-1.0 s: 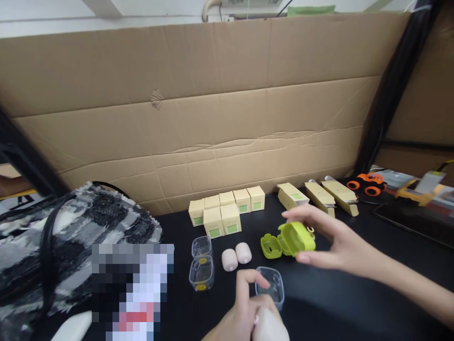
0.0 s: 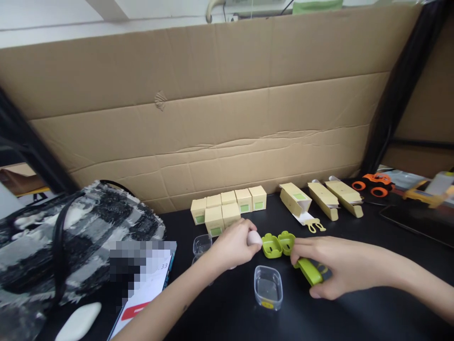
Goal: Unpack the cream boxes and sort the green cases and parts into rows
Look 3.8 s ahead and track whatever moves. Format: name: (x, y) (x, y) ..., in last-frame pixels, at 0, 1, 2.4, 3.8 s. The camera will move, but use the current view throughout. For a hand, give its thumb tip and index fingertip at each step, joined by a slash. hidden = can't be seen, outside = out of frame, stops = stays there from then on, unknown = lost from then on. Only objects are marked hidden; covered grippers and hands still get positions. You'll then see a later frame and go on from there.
green case lid: (310, 272) (283, 267) (280, 281) (302, 249)
pale pink roller: (254, 239) (251, 247) stops
left hand: (259, 245)/(258, 234) (282, 265)/(280, 257) (280, 287)/(280, 274) (239, 255)/(237, 258)
right hand: (320, 295)/(296, 270) (292, 295)/(275, 252) (282, 307)/(270, 253) (309, 267)/(293, 240)

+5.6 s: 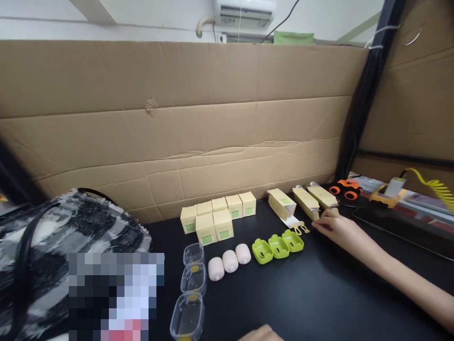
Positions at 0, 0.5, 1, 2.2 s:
cream box with green label: (223, 225) (223, 225) (239, 227) (248, 270)
right hand: (311, 220)/(314, 230) (257, 221)/(248, 212) (244, 236)/(230, 217) (273, 279)/(268, 280)

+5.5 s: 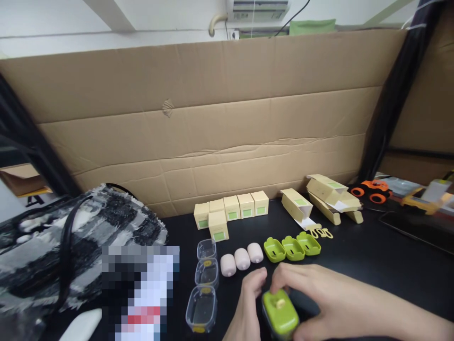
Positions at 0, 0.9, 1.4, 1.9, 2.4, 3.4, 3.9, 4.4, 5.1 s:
green case lid: (280, 312) (290, 288) (289, 286) (288, 287) (280, 304) (275, 321) (303, 256) (311, 248) (293, 270)
clear plastic tub: (273, 330) (267, 306) (185, 245) (190, 254) stops
pale pink roller: hidden hidden hidden (287, 308) (270, 319) (271, 340) (261, 318) (232, 239) (226, 246)
yellow plastic loop: (280, 303) (287, 275) (284, 272) (289, 269) (285, 276) (277, 291) hidden hidden (303, 265)
left hand: outside/(269, 279) (271, 334)/(271, 283) (189, 249)/(194, 227) (229, 261)/(229, 241) (289, 325)/(269, 297) outside/(280, 276) (275, 322)/(266, 279) (230, 241)/(235, 243) (286, 268)/(277, 256)
right hand: (305, 335)/(280, 297) (286, 274)/(285, 282) (285, 271)/(288, 282) (288, 263)/(284, 273) (292, 333)/(270, 293) (291, 338)/(267, 328) (304, 277)/(295, 244) (311, 260)/(301, 233) (290, 289)/(286, 252)

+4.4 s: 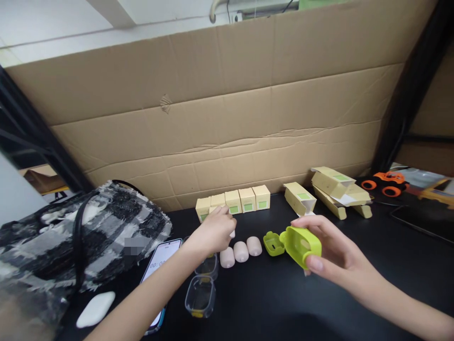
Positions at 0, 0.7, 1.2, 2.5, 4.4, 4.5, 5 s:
green case lid: (302, 245) (283, 266) (266, 270) (289, 244) (264, 227) stops
yellow plastic loop: hidden (297, 260) (275, 262) (265, 290) (336, 225) stops
left hand: (228, 235)/(233, 237) (277, 264)/(271, 251) (262, 269)/(255, 261) (268, 284)/(261, 295) (282, 319)/(289, 308) (282, 322)/(290, 310) (282, 327)/(295, 322)
right hand: (303, 256)/(295, 229) (283, 283)/(278, 248) (277, 267)/(279, 266) (293, 260)/(282, 232) (326, 214)/(329, 221) (297, 215)/(296, 218) (213, 216)/(211, 208)

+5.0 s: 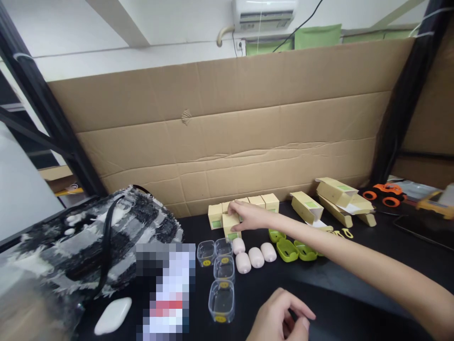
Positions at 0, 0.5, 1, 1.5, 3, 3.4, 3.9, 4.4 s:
cream box with green label: (231, 225) (277, 261) (266, 248) (259, 241) (277, 245) (301, 188) (307, 193) (308, 192)
green case lid: hidden hidden (269, 253) (292, 237) hidden (294, 282) stops
clear plastic tub: hidden hidden hidden (281, 241) hidden (296, 298) (293, 298) (288, 292)
left hand: (305, 330)/(318, 325) (271, 275)/(271, 233) (253, 262)/(264, 269) (248, 254)/(261, 254) (268, 232)/(242, 229) (309, 314)/(296, 270) (292, 304)/(288, 266) (293, 312)/(278, 259)
right hand: (228, 221)/(225, 214) (290, 271)/(276, 245) (300, 286)/(280, 287) (300, 229)/(300, 235) (309, 292)/(282, 280) (314, 188)/(314, 191) (318, 198)/(320, 198) (303, 317)/(279, 279)

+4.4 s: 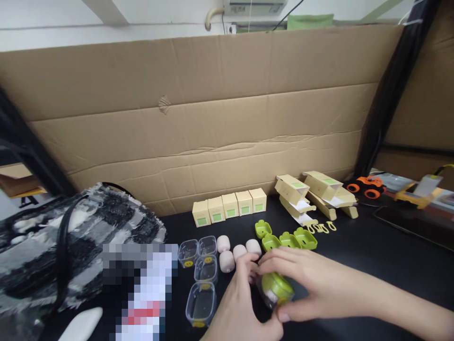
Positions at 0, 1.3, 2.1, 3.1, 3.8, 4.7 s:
green case lid: (278, 285) (273, 271) (272, 297) (263, 301) (272, 320) (275, 279)
clear plastic tub: (268, 296) (201, 245) (182, 278) stops
pale pink roller: (270, 296) (263, 266) (259, 297) (259, 319) (261, 334) (236, 239)
left hand: (274, 314)/(260, 258) (202, 251)/(192, 229) (172, 291)/(178, 291) (288, 325)/(267, 285) (276, 316)/(265, 270) (246, 236)/(246, 232)
right hand: (282, 321)/(260, 281) (271, 250)/(258, 266) (263, 274)/(258, 289) (282, 331)/(260, 318) outside/(280, 336) (275, 294)/(277, 270)

